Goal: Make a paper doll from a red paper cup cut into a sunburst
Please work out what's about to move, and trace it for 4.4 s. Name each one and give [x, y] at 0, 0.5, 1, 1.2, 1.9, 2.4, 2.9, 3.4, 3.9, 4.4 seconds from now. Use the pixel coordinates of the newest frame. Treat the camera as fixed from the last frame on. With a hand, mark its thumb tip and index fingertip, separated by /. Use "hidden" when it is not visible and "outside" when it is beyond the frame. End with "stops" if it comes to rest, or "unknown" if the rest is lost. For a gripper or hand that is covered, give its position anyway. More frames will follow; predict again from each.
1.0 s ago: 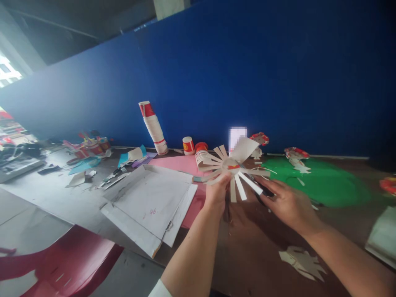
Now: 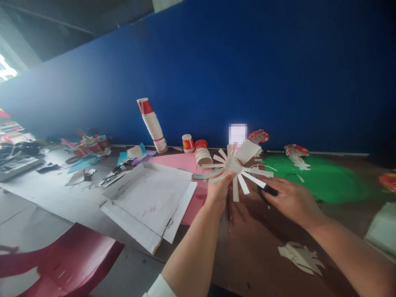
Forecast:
paper cup cut into a sunburst: [233, 166] [233, 165] [233, 166] [233, 165] [234, 166] [238, 169] [237, 170] [240, 171] [243, 173] [242, 173]
left hand: [236, 169]/[232, 170] [236, 169]/[232, 166] [235, 169]/[231, 168] [235, 169]/[231, 167] [234, 170]/[231, 169] [241, 175]/[236, 175] [242, 175]/[236, 174] [242, 176]/[237, 175] [244, 179]/[239, 179] [244, 179]/[239, 178]

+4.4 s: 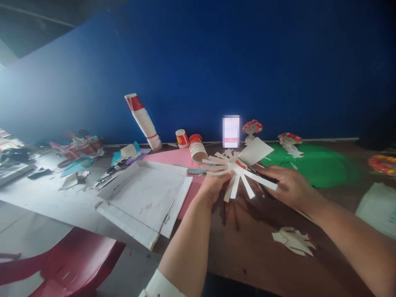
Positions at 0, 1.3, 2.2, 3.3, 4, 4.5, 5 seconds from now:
black-handled scissors: [260, 173] [258, 177] [260, 178] [256, 180] [257, 180] [256, 181] [262, 176]
right hand: [257, 181]/[248, 173] [254, 182]/[247, 174] [256, 182]/[250, 177] [253, 183]/[247, 179] [254, 184]/[248, 178] [253, 184]/[247, 179] [255, 178]/[255, 177]

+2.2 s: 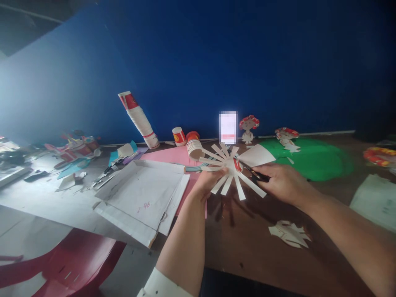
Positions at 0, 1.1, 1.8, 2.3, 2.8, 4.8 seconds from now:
paper cup cut into a sunburst: [231, 164] [231, 166] [231, 168] [231, 168] [231, 167] [238, 176]
black-handled scissors: [254, 173] [251, 176] [252, 175] [251, 176] [257, 172] [253, 189]
left hand: [230, 167]/[230, 160] [229, 167]/[228, 165] [232, 171]/[230, 162] [233, 172]/[230, 165] [231, 170]/[228, 161] [234, 175]/[234, 172]

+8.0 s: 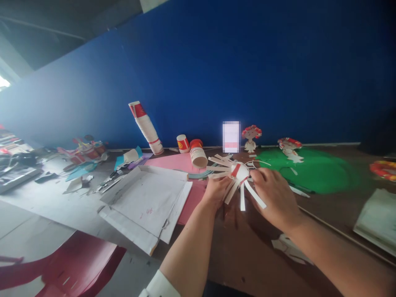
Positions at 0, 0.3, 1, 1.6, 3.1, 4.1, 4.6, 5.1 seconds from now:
paper cup cut into a sunburst: [239, 172] [240, 172] [226, 166] [227, 166] [227, 167] stops
black-handled scissors: [254, 176] [252, 178] [248, 189] [244, 190] [242, 190] stops
left hand: [238, 174]/[235, 171] [236, 174]/[236, 172] [229, 169]/[226, 171] [230, 172]/[226, 173] [230, 174]/[224, 180] [231, 171]/[226, 174] [232, 174]/[227, 174] [232, 175]/[228, 174]
right hand: [250, 186]/[248, 177] [249, 189]/[245, 177] [239, 194]/[238, 185] [241, 194]/[241, 189] [242, 194]/[242, 191] [242, 193]/[242, 190] [241, 194]/[240, 190] [242, 193]/[244, 192]

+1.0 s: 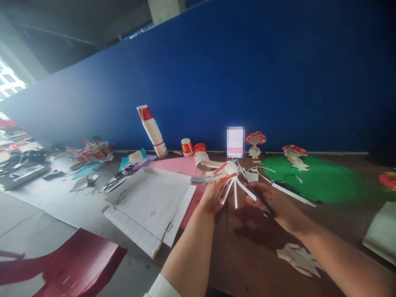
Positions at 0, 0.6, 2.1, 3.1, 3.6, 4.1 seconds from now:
left hand: [233, 175]/[230, 176] [234, 177]/[231, 178] [234, 179]/[228, 185] [236, 177]/[230, 179] stops
right hand: [244, 200]/[242, 191] [246, 200]/[246, 195] [246, 200]/[246, 197] [246, 199]/[246, 196] [245, 200]/[244, 196] [246, 199]/[248, 198]

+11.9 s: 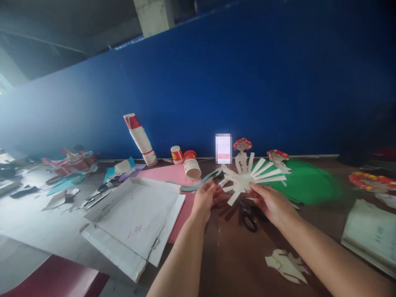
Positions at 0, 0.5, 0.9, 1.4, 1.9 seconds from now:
paper cup cut into a sunburst: [244, 181] [238, 186] [239, 183] [236, 183] [234, 182]
left hand: [221, 182]/[220, 183] [243, 190]/[241, 192] [236, 187]/[233, 192] [234, 187]/[231, 190] [232, 187]/[229, 191]
right hand: [247, 183]/[250, 186] [235, 192]/[237, 191] [236, 190]/[239, 190] [236, 188]/[238, 187] [238, 186]/[243, 187]

